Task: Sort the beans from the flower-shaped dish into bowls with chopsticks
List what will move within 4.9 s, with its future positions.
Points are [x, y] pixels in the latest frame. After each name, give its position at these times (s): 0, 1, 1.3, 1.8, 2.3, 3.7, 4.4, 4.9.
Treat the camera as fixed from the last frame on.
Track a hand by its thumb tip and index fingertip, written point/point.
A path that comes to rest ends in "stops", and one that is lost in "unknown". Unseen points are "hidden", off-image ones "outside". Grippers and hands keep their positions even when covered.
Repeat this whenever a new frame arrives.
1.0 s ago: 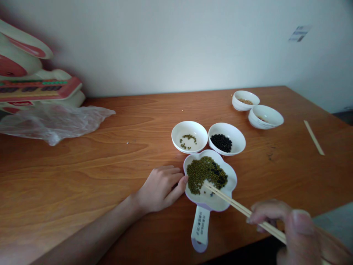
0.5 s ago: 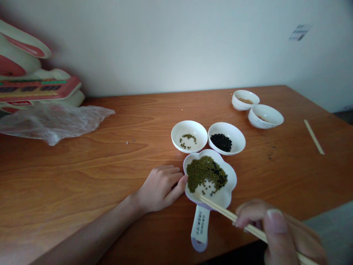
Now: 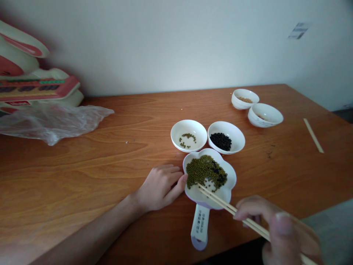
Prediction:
pair of wooden chopsticks: [255, 226] [272, 214] [276, 217] [279, 225] [271, 225] [269, 225] [276, 226] [269, 224]
right hand: [293, 220]/[246, 224] [334, 220]/[259, 212] [322, 213]/[259, 216] [327, 217]/[268, 231] [300, 213]/[254, 225] [282, 209]/[252, 221] [312, 210]/[269, 227] [286, 211]/[256, 224]

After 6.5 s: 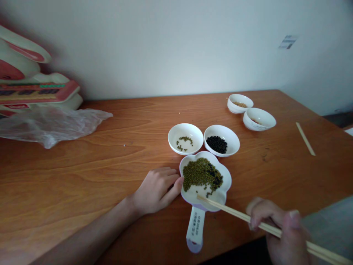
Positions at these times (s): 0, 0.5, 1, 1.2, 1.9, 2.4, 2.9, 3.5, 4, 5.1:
pair of wooden chopsticks: [271, 230] [265, 226] [252, 214] [246, 209] [250, 211] [256, 215] [252, 216] [254, 221] [251, 220] [251, 219]
right hand: [303, 221]/[256, 234] [276, 209]/[246, 224] [291, 210]/[240, 216] [280, 204]/[236, 213] [273, 201]/[239, 213] [301, 215]/[246, 216] [286, 213]/[239, 216] [302, 229]/[245, 224] [291, 217]/[241, 222] [274, 211]/[238, 221]

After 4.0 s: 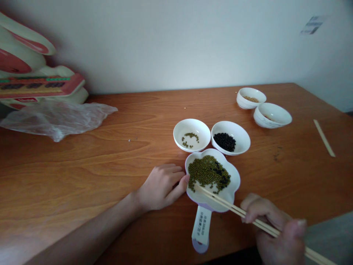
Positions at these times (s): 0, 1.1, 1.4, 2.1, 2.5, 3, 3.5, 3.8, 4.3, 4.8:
pair of wooden chopsticks: [263, 225] [263, 224] [268, 225] [276, 230] [268, 227] [269, 216] [268, 215] [268, 215] [270, 218] [276, 217]
right hand: [314, 228]/[251, 226] [291, 218]/[247, 225] [296, 216]/[253, 224] [302, 219]/[260, 229] [290, 215]/[252, 226] [333, 237]/[257, 210] [319, 228]/[253, 210] [307, 219]/[252, 210] [309, 222]/[255, 213] [330, 229]/[260, 211]

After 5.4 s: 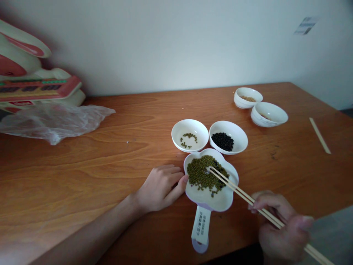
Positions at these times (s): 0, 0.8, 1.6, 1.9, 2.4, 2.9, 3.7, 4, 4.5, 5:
pair of wooden chopsticks: [267, 215] [270, 217] [253, 212] [253, 213] [240, 203] [237, 200] [279, 207] [258, 170] [254, 165] [245, 179]
left hand: [188, 179]/[179, 190] [187, 180]/[178, 190] [187, 179]/[179, 190] [187, 179]/[179, 189] [187, 180]/[180, 189] [187, 180]/[180, 189] [187, 178]/[180, 188] [187, 173]/[178, 185] [186, 175]/[177, 183] [180, 174]/[177, 168]
right hand: [312, 223]/[256, 211] [323, 229]/[261, 216] [257, 197]/[243, 211] [277, 207]/[241, 215] [258, 199]/[235, 206] [255, 195]/[234, 208] [296, 184]/[270, 211] [267, 149]/[251, 171] [261, 150]/[247, 169] [246, 173]/[237, 182]

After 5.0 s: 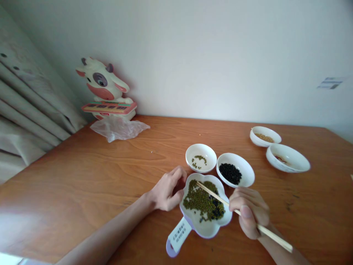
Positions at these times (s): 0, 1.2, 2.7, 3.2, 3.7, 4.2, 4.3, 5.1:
pair of wooden chopsticks: [240, 213] [236, 203] [256, 203] [253, 204] [252, 204] [262, 202] [266, 202] [249, 203]
left hand: [184, 190]/[183, 184] [190, 181]/[193, 169] [189, 185]/[177, 199] stops
right hand: [241, 207]/[233, 215] [229, 193]/[225, 201] [261, 181]/[250, 214] [251, 183]/[239, 209] [252, 184]/[240, 210] [264, 182]/[245, 204] [268, 180]/[250, 204] [248, 182]/[239, 210]

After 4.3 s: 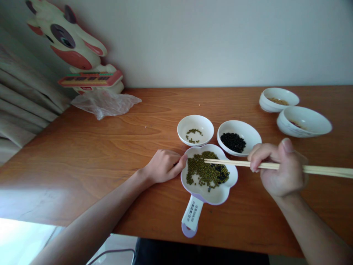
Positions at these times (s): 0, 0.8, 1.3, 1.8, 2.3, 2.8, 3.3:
pair of wooden chopsticks: [277, 166] [255, 170] [263, 169] [257, 170] [251, 171] stops
right hand: [285, 141]/[256, 170] [257, 147]/[242, 177] [282, 147]/[243, 172] [261, 153]/[237, 172] [249, 156]/[234, 172] [249, 157]/[235, 174] [251, 154]/[236, 173]

